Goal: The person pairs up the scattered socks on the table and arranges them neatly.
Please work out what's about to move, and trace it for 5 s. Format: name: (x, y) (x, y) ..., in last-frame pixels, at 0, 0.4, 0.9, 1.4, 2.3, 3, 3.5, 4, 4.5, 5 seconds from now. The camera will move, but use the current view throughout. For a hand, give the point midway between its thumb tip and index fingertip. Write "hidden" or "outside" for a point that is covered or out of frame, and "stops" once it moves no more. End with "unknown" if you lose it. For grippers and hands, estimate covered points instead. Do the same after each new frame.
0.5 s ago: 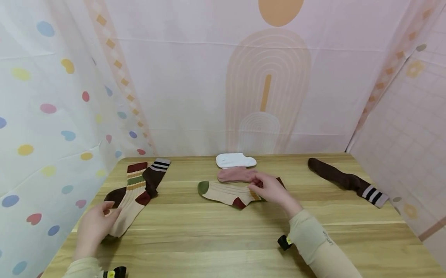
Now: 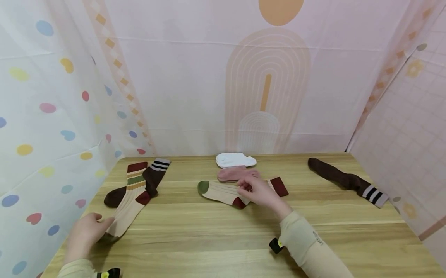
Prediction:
beige striped sock with green toe: (132, 202) (136, 200) (139, 199) (157, 195) (172, 202) (171, 201) (172, 201) (175, 206) (175, 218) (174, 224)
right hand: (228, 188) (223, 190) (218, 192) (213, 194) (186, 199) (173, 198) (176, 200) (179, 202) (179, 225) (177, 227)

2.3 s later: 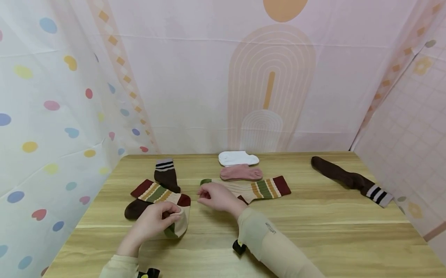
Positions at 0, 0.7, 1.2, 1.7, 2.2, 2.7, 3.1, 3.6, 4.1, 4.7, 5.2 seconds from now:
beige striped sock with green toe: (174, 199) (173, 199) (174, 199) (178, 204) (178, 216) (177, 222) (178, 222) (179, 222) (179, 222) (176, 233) (177, 233)
left hand: (172, 214) (171, 216) (166, 214) (149, 209) (147, 210) (146, 214) (146, 214) (148, 215) (149, 215) (144, 215) (145, 215)
right hand: (188, 197) (176, 196) (178, 197) (182, 200) (182, 222) (179, 224) (177, 200) (173, 199) (175, 201) (183, 209) (183, 191)

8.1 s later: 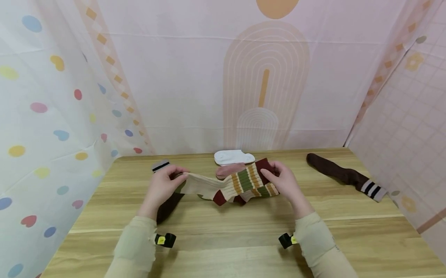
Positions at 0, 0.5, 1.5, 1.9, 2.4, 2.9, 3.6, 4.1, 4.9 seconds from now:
beige striped sock with green toe: (224, 188) (238, 184) (243, 186) (244, 186) (243, 187) (245, 187) (244, 190) stops
left hand: (180, 173) (195, 169) (197, 179) (193, 178) (201, 177) (234, 193) (232, 209) (230, 202) (211, 200)
right hand: (252, 169) (269, 166) (269, 177) (270, 178) (268, 173) (262, 179) (262, 180) (261, 180) (259, 186)

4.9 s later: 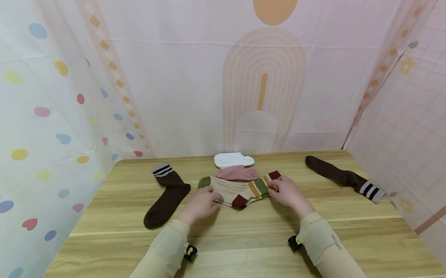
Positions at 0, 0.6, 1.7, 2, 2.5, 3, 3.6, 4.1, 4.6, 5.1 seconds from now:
brown sock with striped gray cuff: (174, 193) (174, 193) (174, 193) (174, 193) (173, 195) (174, 195) (171, 202) (168, 215) stops
left hand: (211, 202) (210, 201) (181, 192) (169, 194) (160, 199) (164, 203) (149, 208) (141, 221) (139, 225) (141, 225)
right hand: (258, 188) (258, 186) (253, 182) (247, 184) (236, 188) (221, 191) (210, 197) (202, 204) (184, 207) (167, 210)

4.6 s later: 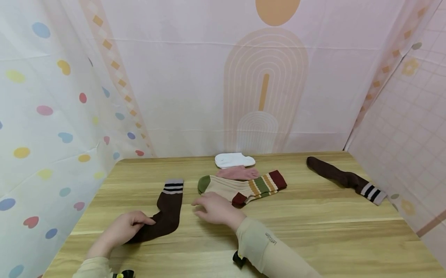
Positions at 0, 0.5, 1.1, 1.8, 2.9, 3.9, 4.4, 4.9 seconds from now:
brown sock with striped gray cuff: (167, 219) (166, 217) (163, 219) (161, 224) (161, 229) (160, 230) (160, 228) (171, 220)
left hand: (140, 224) (142, 224) (138, 219) (124, 212) (112, 217) (112, 218) (111, 216) (116, 214)
right hand: (184, 207) (168, 210) (169, 217) (174, 196) (187, 200) (189, 205) (186, 199) (199, 193)

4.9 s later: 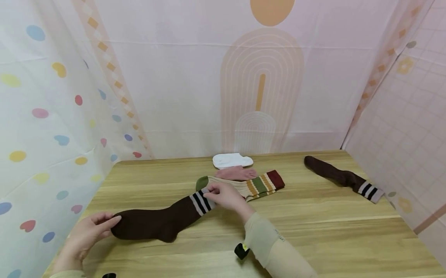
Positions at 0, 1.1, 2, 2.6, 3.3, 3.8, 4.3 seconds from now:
brown sock with striped gray cuff: (168, 221) (223, 208) (241, 219) stops
left hand: (114, 217) (170, 200) (189, 208) stops
right hand: (197, 194) (253, 185) (269, 197) stops

